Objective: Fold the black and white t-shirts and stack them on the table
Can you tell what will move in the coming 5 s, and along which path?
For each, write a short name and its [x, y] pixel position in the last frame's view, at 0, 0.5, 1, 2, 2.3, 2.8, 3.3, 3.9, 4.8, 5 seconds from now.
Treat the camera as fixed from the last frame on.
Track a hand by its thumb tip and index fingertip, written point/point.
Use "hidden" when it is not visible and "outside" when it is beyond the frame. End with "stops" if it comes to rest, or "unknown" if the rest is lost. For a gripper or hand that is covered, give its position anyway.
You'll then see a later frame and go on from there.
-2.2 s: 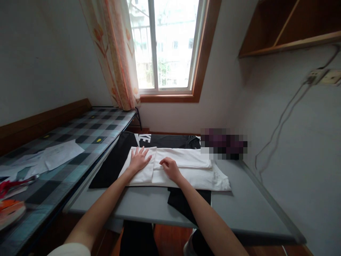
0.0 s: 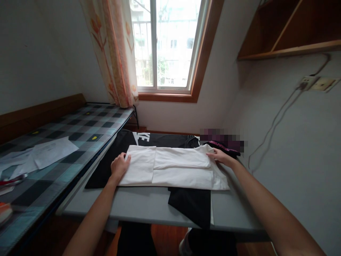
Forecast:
folded white t-shirt: [173, 167] [168, 166] [159, 166] [154, 166] [158, 169] [167, 160] [184, 163] [180, 159] [165, 163] [164, 163]
left hand: [130, 155]/[127, 156] [130, 156]/[127, 155] [138, 157]/[136, 152] [181, 175]/[180, 159] [165, 159]/[165, 154] [152, 150]/[152, 146] [162, 161]/[164, 156] [157, 150]/[160, 150] [154, 156]/[154, 147] [153, 157]/[155, 149]
right hand: [205, 154]/[206, 151] [181, 144]/[184, 138] [168, 145]/[167, 144] [178, 152]/[182, 158] [177, 153]/[180, 154] [186, 143]/[186, 137] [206, 153]/[209, 156] [193, 141]/[192, 140] [163, 167]/[162, 155] [162, 167]/[161, 155]

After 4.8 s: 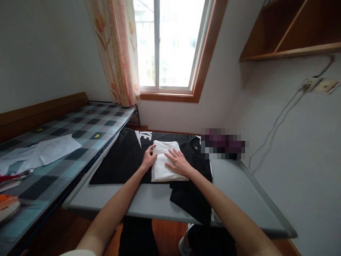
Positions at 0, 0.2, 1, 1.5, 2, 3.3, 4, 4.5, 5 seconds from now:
folded white t-shirt: [166, 161] [165, 161] [167, 161] [178, 160] [176, 160] [178, 157] [193, 159] [227, 126] [224, 140]
left hand: [156, 155]/[156, 146] [155, 156]/[157, 148] [159, 142]/[157, 142] [161, 161]/[159, 152] [172, 155]/[173, 148] [189, 179]/[192, 174] [178, 162]/[179, 164] [169, 158]/[169, 162] [170, 161]/[170, 165]
right hand: [165, 165]/[164, 154] [163, 165]/[163, 154] [179, 165]/[181, 161] [192, 154]/[193, 152] [174, 153]/[178, 147] [201, 161]/[199, 163] [206, 158]/[204, 155] [241, 118]/[237, 115] [234, 145]/[233, 144]

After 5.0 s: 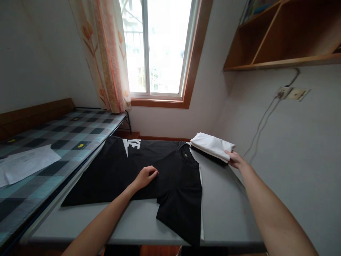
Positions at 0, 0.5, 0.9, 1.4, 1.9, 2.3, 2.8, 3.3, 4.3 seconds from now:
black Nike t-shirt: [144, 161] [144, 161] [144, 161] [147, 170] [146, 164] [146, 160] [146, 160] [146, 160] [148, 154]
white t-shirt with yellow print: [202, 220] [202, 220] [202, 220] [202, 220] [194, 205] [190, 203] [192, 206] [192, 206] [186, 192]
left hand: [158, 171]/[158, 175] [158, 171]/[158, 175] [158, 172]/[158, 175] [141, 170]/[137, 163] [124, 167]/[122, 159] [125, 161]/[125, 156] [126, 166]/[127, 160] [135, 168]/[137, 161] [155, 177]/[158, 169]

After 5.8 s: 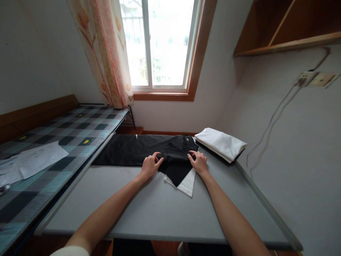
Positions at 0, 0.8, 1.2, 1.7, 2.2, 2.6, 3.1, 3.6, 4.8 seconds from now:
black Nike t-shirt: [150, 149] [150, 149] [150, 149] [150, 149] [151, 149] [150, 149] [151, 151] [151, 152] [148, 164]
white t-shirt with yellow print: [186, 185] [186, 185] [186, 185] [186, 185] [186, 185] [186, 185] [186, 185] [188, 187] [199, 217]
left hand: [163, 158]/[161, 155] [160, 158]/[160, 157] [159, 159]/[159, 158] [164, 164]/[168, 163] [164, 164]/[168, 162] [165, 164]/[168, 162] [144, 147]/[144, 143] [142, 151]/[141, 144] [127, 191]/[127, 189]
right hand: [189, 155]/[189, 152] [190, 155]/[189, 151] [191, 154]/[190, 151] [194, 152]/[191, 150] [173, 164]/[171, 163] [186, 157]/[186, 159] [180, 157]/[182, 149] [178, 158]/[180, 151] [197, 177]/[193, 176]

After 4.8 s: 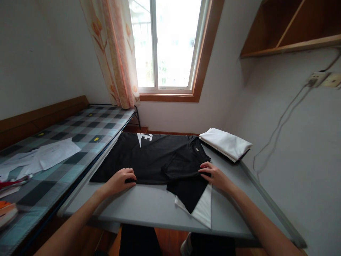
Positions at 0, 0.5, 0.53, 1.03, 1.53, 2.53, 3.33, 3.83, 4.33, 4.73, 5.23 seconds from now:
black Nike t-shirt: [155, 160] [155, 159] [154, 160] [155, 157] [157, 157] [160, 158] [158, 158] [157, 170] stops
white t-shirt with yellow print: [202, 210] [202, 210] [202, 210] [202, 210] [202, 210] [202, 210] [204, 212] [153, 202] stops
left hand: [135, 184]/[135, 183] [126, 179]/[129, 179] [123, 180]/[127, 179] [99, 167]/[99, 165] [120, 142]/[119, 142] [127, 145]/[127, 140] [133, 157]/[134, 150] [125, 171]/[128, 161] [142, 157]/[143, 151] [141, 154]/[142, 153] [140, 155]/[140, 150]
right hand: [201, 175]/[198, 174] [202, 171]/[198, 169] [202, 172]/[199, 170] [205, 170]/[202, 170] [197, 149]/[197, 149] [197, 150]/[199, 149] [191, 158]/[192, 152] [193, 172]/[194, 163] [204, 163]/[202, 162] stops

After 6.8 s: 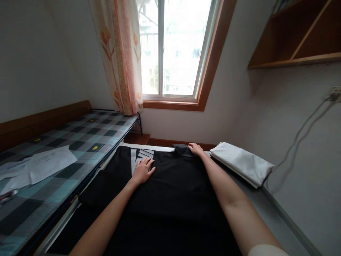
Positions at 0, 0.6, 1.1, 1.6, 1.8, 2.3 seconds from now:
left hand: [154, 168]/[155, 161] [154, 168]/[154, 161] [158, 163]/[158, 159] [175, 158]/[175, 154] [174, 157]/[175, 153] [178, 156]/[178, 154]
right hand: [188, 146]/[188, 145] [191, 141]/[190, 136] [202, 170]/[199, 165] [203, 162]/[202, 158] [204, 162]/[202, 158] [201, 160]/[199, 157]

